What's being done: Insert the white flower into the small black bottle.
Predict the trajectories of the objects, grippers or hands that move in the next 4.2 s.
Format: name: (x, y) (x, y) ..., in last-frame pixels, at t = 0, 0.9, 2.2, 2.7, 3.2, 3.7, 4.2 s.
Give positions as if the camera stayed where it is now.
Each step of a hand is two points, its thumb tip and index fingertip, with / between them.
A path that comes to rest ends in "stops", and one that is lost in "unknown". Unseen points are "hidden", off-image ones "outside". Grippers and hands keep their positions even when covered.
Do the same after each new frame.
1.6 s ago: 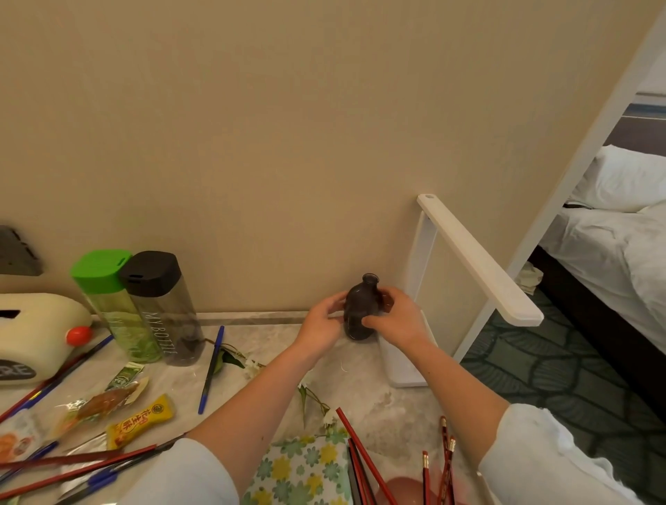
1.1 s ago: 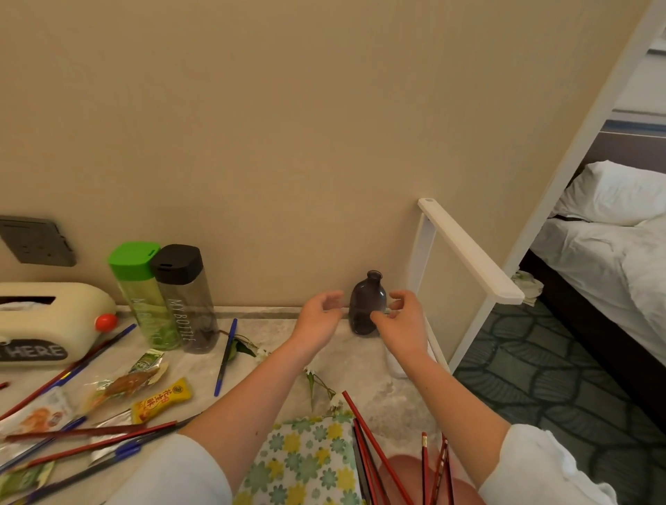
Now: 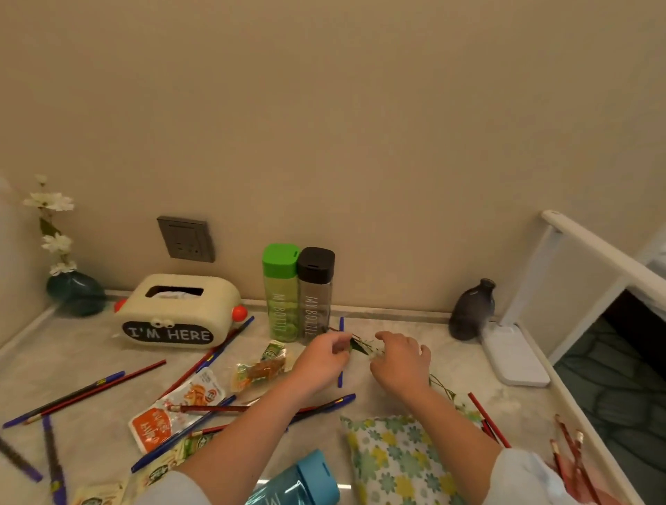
white flower stem: (369, 349) (419, 265) (497, 185) (492, 201) (515, 222) (502, 232) (495, 232)
left hand: (345, 354)/(350, 334) (400, 304)/(401, 300) (494, 233)/(493, 227) (484, 251)/(486, 247) (492, 259)/(500, 254) (478, 278)/(483, 276) (474, 281)/(476, 273)
right hand: (377, 359)/(376, 333) (420, 281)/(407, 242) (504, 227)/(503, 219) (498, 257)/(495, 252) (488, 271)/(492, 260) (492, 253)/(490, 246) (484, 268)/(501, 246)

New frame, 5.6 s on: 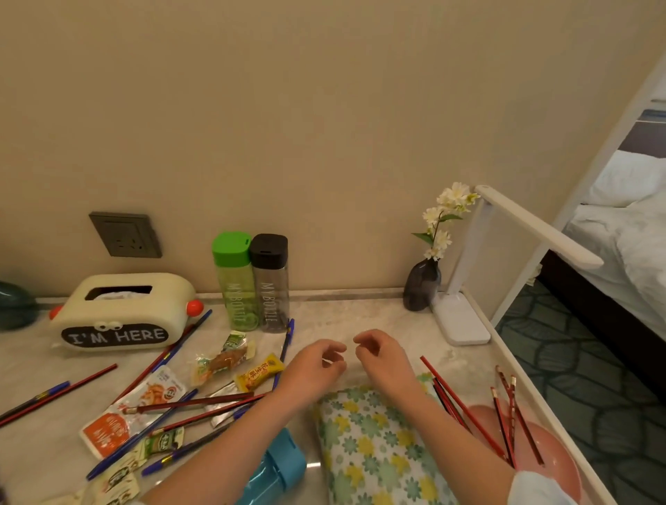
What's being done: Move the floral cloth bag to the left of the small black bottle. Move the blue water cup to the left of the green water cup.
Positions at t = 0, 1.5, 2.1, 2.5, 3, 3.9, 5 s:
floral cloth bag: (377, 450) (354, 338) (347, 331) (349, 283) (353, 275) (366, 273) (366, 273)
left hand: (344, 359)/(347, 347) (349, 271)/(338, 300) (318, 277)/(316, 280) (323, 236)/(324, 246) (332, 226)/(333, 237) (336, 288)/(302, 263) (246, 284)/(259, 281)
right hand: (360, 349)/(352, 340) (367, 273)/(377, 301) (378, 273)/(370, 277) (383, 240)/(381, 255) (388, 237)/(380, 244) (376, 309)/(374, 307) (303, 265)/(306, 224)

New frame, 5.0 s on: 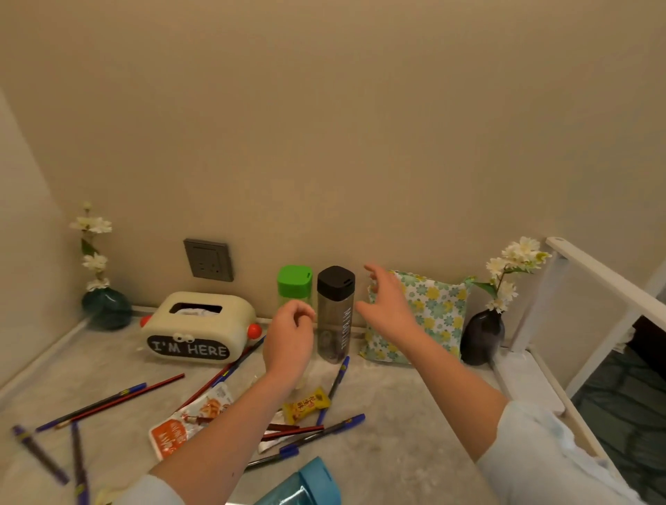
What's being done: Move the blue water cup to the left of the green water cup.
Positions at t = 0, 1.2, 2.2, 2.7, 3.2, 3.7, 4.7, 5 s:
green water bottle: (295, 297) (318, 309) (311, 310) stops
blue water bottle: (300, 489) (300, 489) (300, 489) (300, 489) outside (260, 389) (272, 310) (279, 308)
left hand: (303, 315)/(316, 314) (328, 309)/(304, 285) (299, 387)/(299, 373) (307, 453)/(301, 442) outside/(293, 466) (290, 364)/(258, 330) (282, 306)/(268, 282) (290, 305)/(274, 282)
right hand: (358, 303)/(363, 263) (342, 294)/(349, 273) (306, 381)/(302, 375) (315, 423)/(309, 431) (313, 460)/(314, 468) (260, 343)/(276, 303) (270, 296)/(274, 268) (282, 293)/(281, 269)

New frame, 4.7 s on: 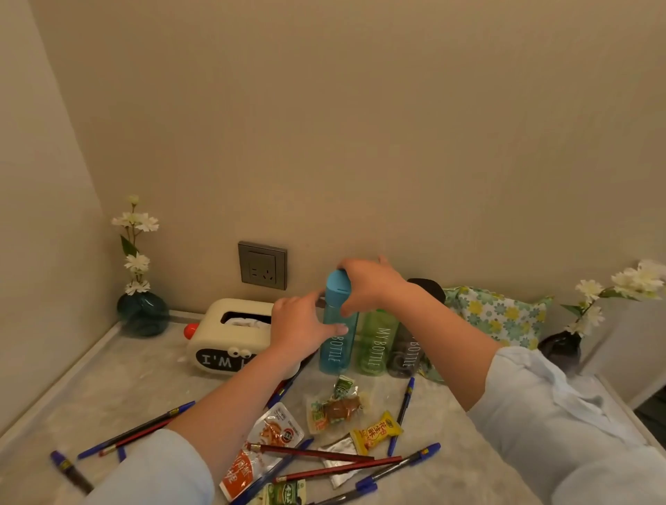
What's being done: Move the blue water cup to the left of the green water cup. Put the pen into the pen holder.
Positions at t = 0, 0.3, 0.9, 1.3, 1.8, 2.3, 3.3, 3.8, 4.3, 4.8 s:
blue water bottle: (338, 325) (344, 322) (344, 322) (349, 315) stops
blue pen: (72, 473) (72, 473) (72, 473) (72, 473) (72, 473) (72, 473) (79, 502) (88, 460) (129, 413) (123, 425)
blue pen: (121, 453) (121, 453) (121, 453) (121, 453) (121, 453) (121, 453) (153, 476) (163, 417) (174, 405) (186, 410)
red pencil: (138, 435) (138, 435) (138, 435) (138, 435) (138, 435) (138, 435) (138, 435) (138, 435) (138, 435) (166, 429)
left hand: (351, 322)/(330, 293) (358, 321)/(337, 294) (355, 321)/(332, 289) (300, 343)/(295, 321) (130, 448)/(120, 424) outside outside/(46, 504) (88, 466)/(87, 481) (116, 429)/(125, 414) (106, 441)/(118, 437)
right hand: (341, 311)/(341, 279) (351, 307)/(348, 280) (349, 311)/(344, 260) (317, 336)/(305, 316) (191, 430)/(178, 409) (141, 489)/(144, 465) (139, 486)/(139, 490) (164, 415)/(145, 412) (163, 406)/(164, 411) (172, 417)/(171, 409)

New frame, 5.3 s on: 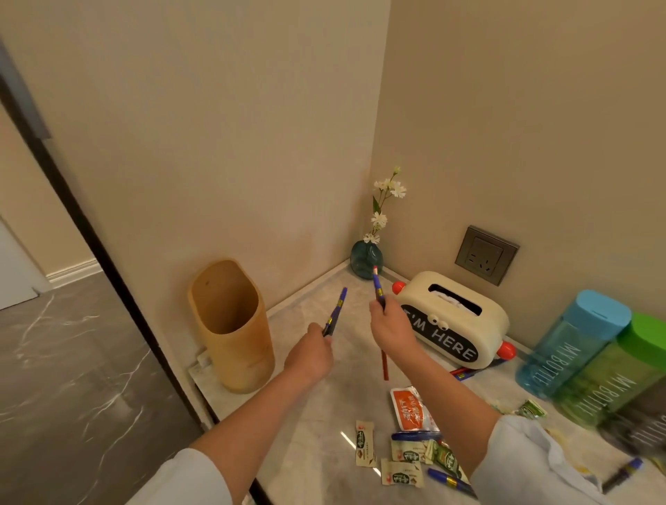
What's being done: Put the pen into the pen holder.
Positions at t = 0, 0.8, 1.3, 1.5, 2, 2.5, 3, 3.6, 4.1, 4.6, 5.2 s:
blue pen: (334, 315) (211, 259) hidden hidden hidden hidden hidden hidden hidden hidden hidden
blue pen: (380, 295) (235, 239) hidden hidden hidden hidden hidden hidden hidden hidden hidden
blue pen: (337, 311) (214, 254) hidden hidden hidden hidden hidden hidden hidden hidden hidden
red pencil: (381, 323) (229, 242) (227, 308) stops
red pencil: (461, 371) (461, 371) (461, 371) (461, 371) (461, 371) (461, 371) (461, 371) (460, 383) (439, 371) (431, 384) (444, 424)
blue pen: (481, 368) (481, 368) (481, 368) (481, 368) (481, 368) (481, 368) (481, 368) (473, 387) (471, 383) (468, 421) (500, 392)
blue pen: (416, 435) (416, 435) (416, 435) (416, 435) (416, 435) (416, 435) (416, 435) (416, 435) (416, 435) (416, 435) (457, 441)
red pencil: (480, 448) (480, 448) (480, 448) (480, 448) (480, 448) (480, 448) (480, 448) (480, 448) (480, 448) (457, 439) (504, 404)
wooden pen holder: (232, 327) (232, 327) (238, 333) (251, 329) (256, 321) stops
left hand: (328, 333)/(326, 338) (225, 278)/(220, 279) (223, 317)/(187, 283) (221, 312)/(201, 274) (234, 268)/(244, 238) (394, 328)/(402, 317) (449, 369)/(445, 353) (452, 389)/(458, 377) (444, 370)/(445, 367) (426, 393)/(430, 391) (442, 430)/(437, 423)
right hand: (371, 298)/(368, 304) (224, 241)/(208, 240) (250, 294)/(237, 272) (263, 306)/(264, 268) (306, 299)/(304, 270) (422, 361)/(411, 342) (484, 383)/(477, 366) (478, 384)/(472, 373) (476, 380)/(474, 380) (455, 442)/(465, 443) (497, 395)/(489, 397)

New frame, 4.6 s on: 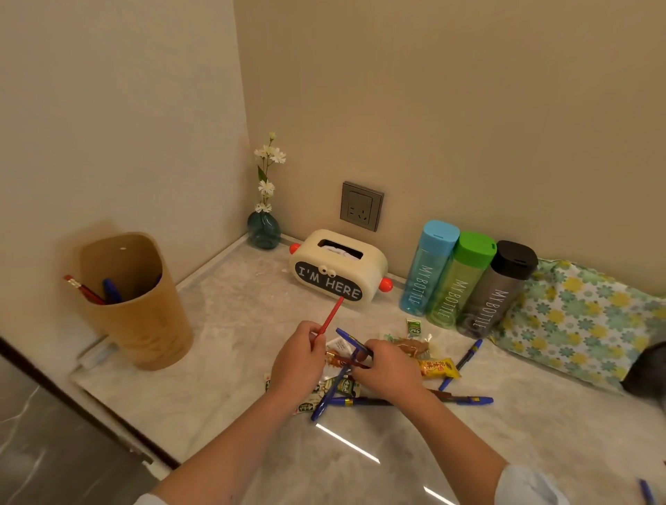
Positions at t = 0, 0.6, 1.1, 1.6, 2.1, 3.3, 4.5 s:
red pencil: (326, 324) (343, 355) (334, 321) (284, 285) (182, 248) (93, 247) hidden
blue pen: (359, 346) (376, 314) (383, 315) (317, 292) (186, 228) (103, 243) hidden
blue pen: (333, 387) (346, 358) (324, 356) (280, 314) (217, 254) (143, 248) hidden
red pencil: (352, 362) (377, 319) (382, 347) (331, 305) (234, 270) (147, 250) hidden
left hand: (322, 332)/(325, 329) (339, 359)/(336, 355) (329, 334)/(334, 333) (277, 284)/(284, 272) (156, 254)/(148, 197) (100, 256)/(97, 247) (315, 357)/(325, 345)
right hand: (350, 365)/(359, 364) (373, 316)/(369, 319) (374, 322)/(365, 329) (297, 261)/(293, 299) (190, 254)/(188, 273) (116, 270)/(135, 285) (349, 366)/(341, 349)

